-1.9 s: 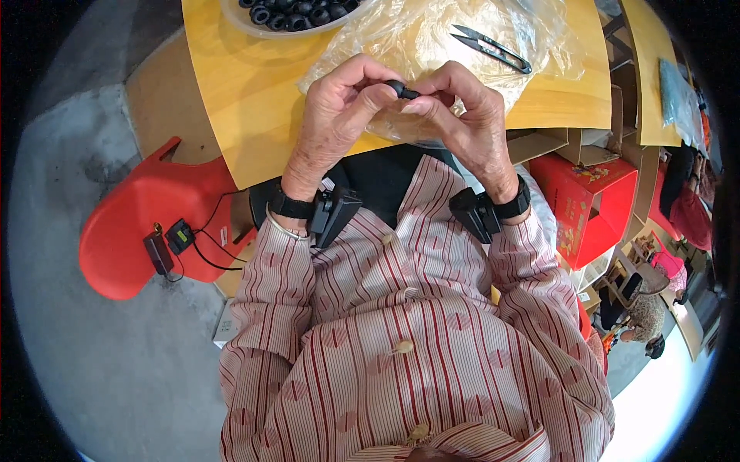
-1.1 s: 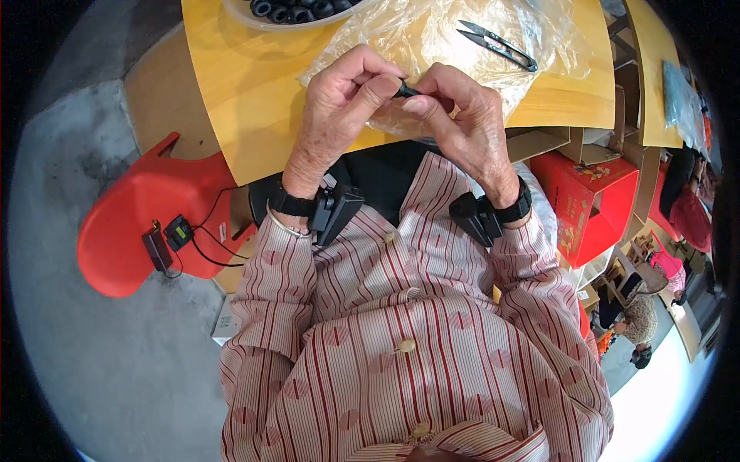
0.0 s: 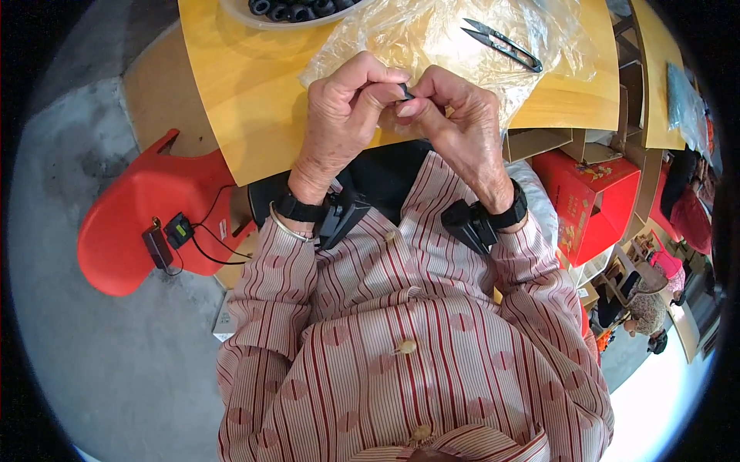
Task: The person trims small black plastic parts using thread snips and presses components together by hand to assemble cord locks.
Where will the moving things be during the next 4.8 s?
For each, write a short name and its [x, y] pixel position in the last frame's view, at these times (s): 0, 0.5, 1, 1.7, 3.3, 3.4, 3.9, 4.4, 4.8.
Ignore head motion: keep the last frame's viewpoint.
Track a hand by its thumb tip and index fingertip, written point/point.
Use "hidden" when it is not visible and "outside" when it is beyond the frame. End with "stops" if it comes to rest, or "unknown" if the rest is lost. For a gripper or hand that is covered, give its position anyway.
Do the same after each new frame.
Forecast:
black plastic cord lock: [406, 91] [403, 83] [425, 75] [434, 91] [438, 122] [439, 122] [442, 128] [443, 142] [437, 125]
left hand: [396, 84]/[400, 80] [394, 79]/[393, 72] [418, 73]/[422, 75] [417, 79]/[423, 95] [428, 133]/[430, 108] [426, 128]/[431, 108] [430, 130]/[438, 115] [431, 139]/[444, 129] [427, 129]/[434, 112]
right hand: [394, 103]/[414, 108] [402, 94]/[415, 92] [424, 87]/[434, 72] [424, 114]/[451, 79] [449, 132]/[454, 114] [450, 132]/[455, 117] [447, 133]/[453, 126] [446, 142]/[456, 137] [447, 128]/[458, 122]

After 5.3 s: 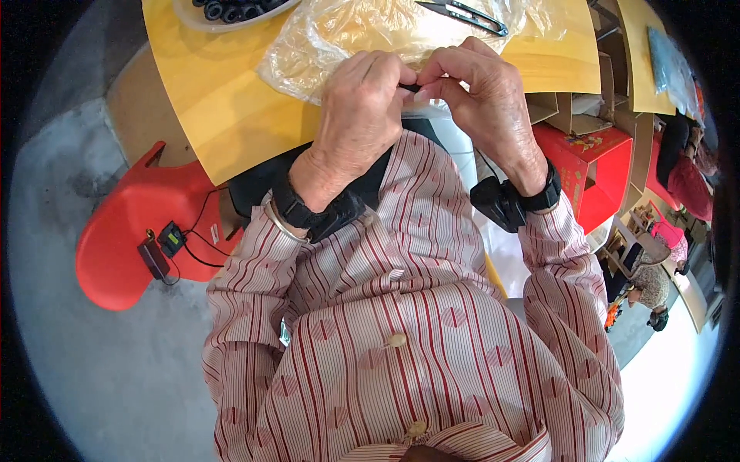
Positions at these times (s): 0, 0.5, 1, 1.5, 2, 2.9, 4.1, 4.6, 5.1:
left hand: [399, 91]/[402, 82] [397, 90]/[397, 84] [396, 91]/[390, 87] [395, 96]/[392, 93] [401, 98]/[403, 92] [395, 105]/[401, 99] [402, 104]/[396, 97] [398, 103]/[394, 96] [389, 101]/[396, 100]
right hand: [422, 92]/[428, 79] [424, 88]/[423, 78] [423, 83]/[419, 74] [418, 92]/[415, 79] [412, 107]/[413, 80] [410, 111]/[408, 83] [404, 113]/[409, 84] [398, 112]/[404, 85] [404, 115]/[409, 84]

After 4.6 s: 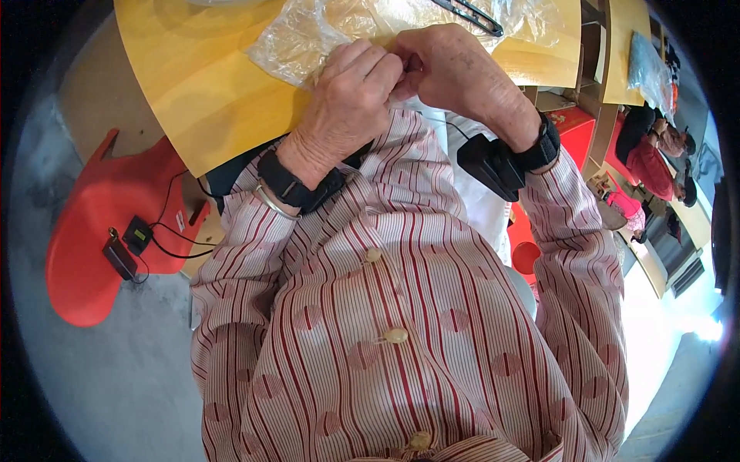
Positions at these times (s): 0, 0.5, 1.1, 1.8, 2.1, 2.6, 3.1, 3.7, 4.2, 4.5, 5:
black plastic cord lock: hidden hidden hidden [398, 153] [396, 161] [400, 153] [398, 120] [391, 125] [391, 124] [402, 117] [427, 107]
left hand: [391, 84]/[391, 78] [385, 82]/[395, 82] [394, 126]/[414, 109] [423, 236]/[400, 103] [418, 222]/[411, 121] [411, 225]/[397, 116] [381, 140]/[388, 104] [384, 134]/[378, 118] [365, 105]/[366, 110] [371, 100]/[372, 106] [420, 109]/[419, 99]
right hand: [389, 92]/[396, 65] [398, 96]/[403, 66] [403, 153]/[403, 109] [370, 189]/[393, 138] [368, 195]/[397, 147] [379, 193]/[392, 145] [439, 101]/[370, 143] [384, 150]/[411, 110] [385, 146]/[410, 117] [397, 134]/[421, 107] [411, 124]/[431, 72]

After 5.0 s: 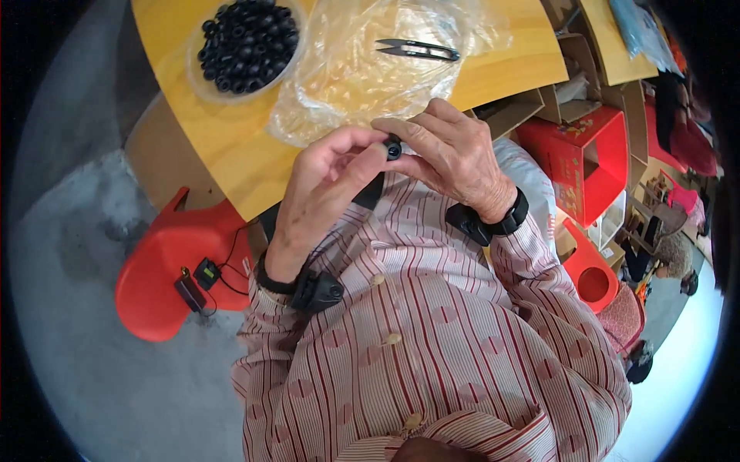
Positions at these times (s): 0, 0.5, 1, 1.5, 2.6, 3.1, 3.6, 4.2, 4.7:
black plastic cord lock: [392, 148] [362, 144] [345, 143] [330, 139] [335, 137] [333, 137] [309, 123] [329, 129] [347, 135]
black thread snips: [419, 50] [419, 50] [417, 46] [395, 99] [381, 150] [376, 149] [393, 139] [389, 51] [389, 51]
left hand: [378, 152]/[387, 143] [349, 147]/[363, 137] [326, 150]/[343, 134] [319, 150]/[326, 132] [348, 150]/[331, 129] [341, 150]/[329, 131] [304, 132]/[311, 123] [315, 139]/[331, 141] [323, 141]/[343, 133]
right hand: [389, 165]/[385, 119] [376, 165]/[366, 120] [420, 53]/[420, 40] [398, 109]/[404, 110] [377, 136]/[374, 162] [371, 133]/[372, 156] [384, 124]/[387, 146] [376, 104]/[369, 62] [359, 152]/[344, 112]

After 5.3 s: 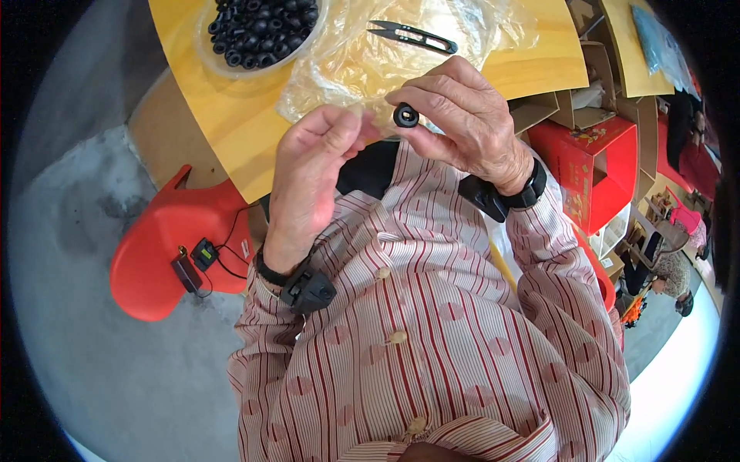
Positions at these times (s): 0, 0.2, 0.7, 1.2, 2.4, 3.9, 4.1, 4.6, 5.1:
black plastic cord lock: [406, 115] [465, 100] hidden hidden hidden hidden hidden hidden hidden
black plastic cord lock shell: hidden hidden hidden hidden [235, 92] [378, 85] [371, 84] stops
left hand: [348, 116]/[365, 120] [332, 122]/[343, 129] [279, 119]/[292, 119] [247, 57]/[237, 52] [221, 103]/[240, 73] [379, 94]/[380, 75] [373, 94]/[374, 76] stops
right hand: [404, 130]/[401, 99] [456, 111]/[467, 87] [586, 104]/[587, 110] [583, 94]/[582, 96] [305, 23]/[302, 13] [453, 16]/[453, 10] [439, 20]/[431, 8] outside outside

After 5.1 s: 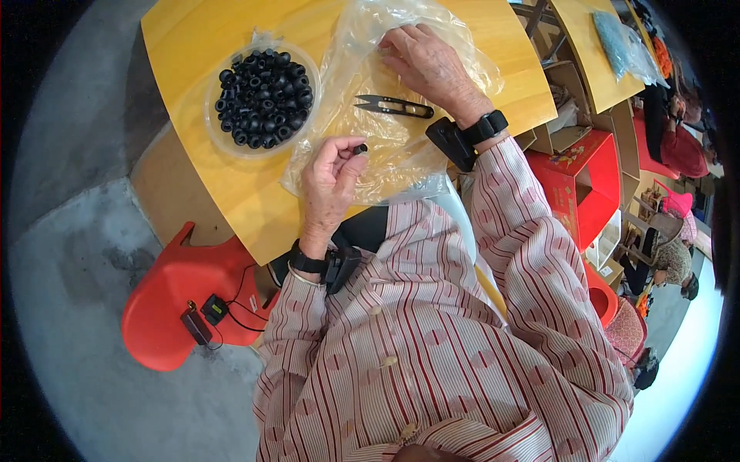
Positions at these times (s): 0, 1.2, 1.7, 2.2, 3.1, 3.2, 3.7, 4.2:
left hand: [362, 158]/[359, 144] [363, 158]/[361, 144] [364, 158]/[362, 144] [355, 153]/[357, 137] [346, 147]/[346, 133] [346, 147]/[346, 136] [351, 151]/[346, 138] [362, 158]/[350, 137]
right hand: [388, 57]/[388, 44] [392, 54]/[392, 46] [392, 60]/[395, 54] [394, 93]/[396, 86] [380, 138]/[375, 128] [378, 141]/[371, 131] [386, 138]/[378, 129] [386, 142]/[376, 136]

